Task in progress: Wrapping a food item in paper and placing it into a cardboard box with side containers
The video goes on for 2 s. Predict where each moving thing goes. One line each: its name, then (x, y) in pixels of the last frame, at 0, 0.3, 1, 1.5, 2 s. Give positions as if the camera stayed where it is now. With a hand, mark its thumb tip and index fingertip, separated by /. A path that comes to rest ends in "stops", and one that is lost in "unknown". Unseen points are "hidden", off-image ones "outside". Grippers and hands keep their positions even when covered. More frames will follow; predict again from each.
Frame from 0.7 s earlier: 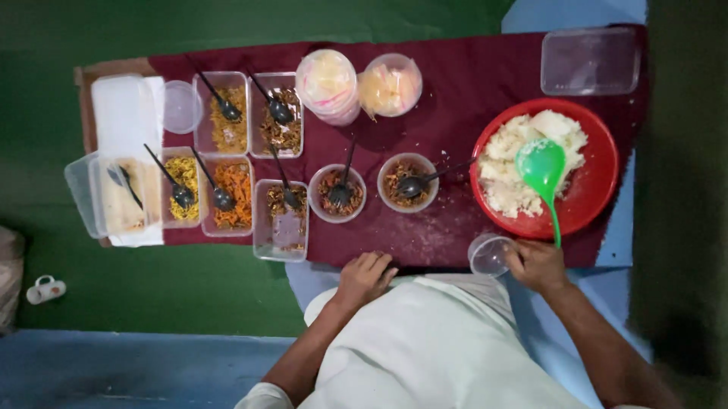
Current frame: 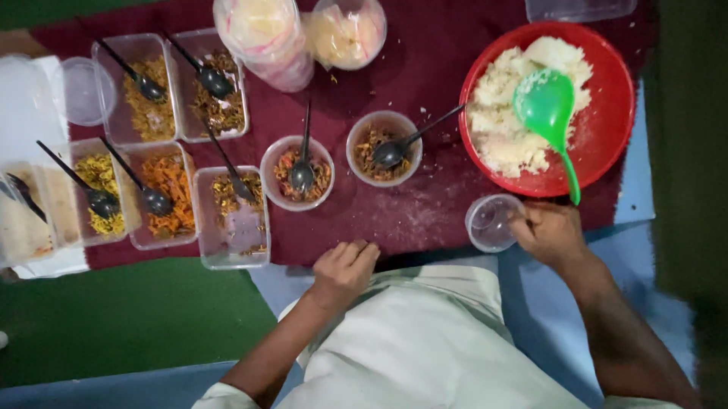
empty clear round plastic cup: (495, 223) (494, 215) (495, 207) (474, 216) (447, 210)
left hand: (376, 252)/(376, 249) (373, 268)/(371, 268) (271, 309)/(268, 310) (298, 327)/(293, 326) (305, 321)/(299, 316)
right hand: (515, 215)/(520, 214) (515, 209)/(527, 223) (514, 211)/(520, 218) (497, 215)/(508, 224) (468, 207)/(477, 228)

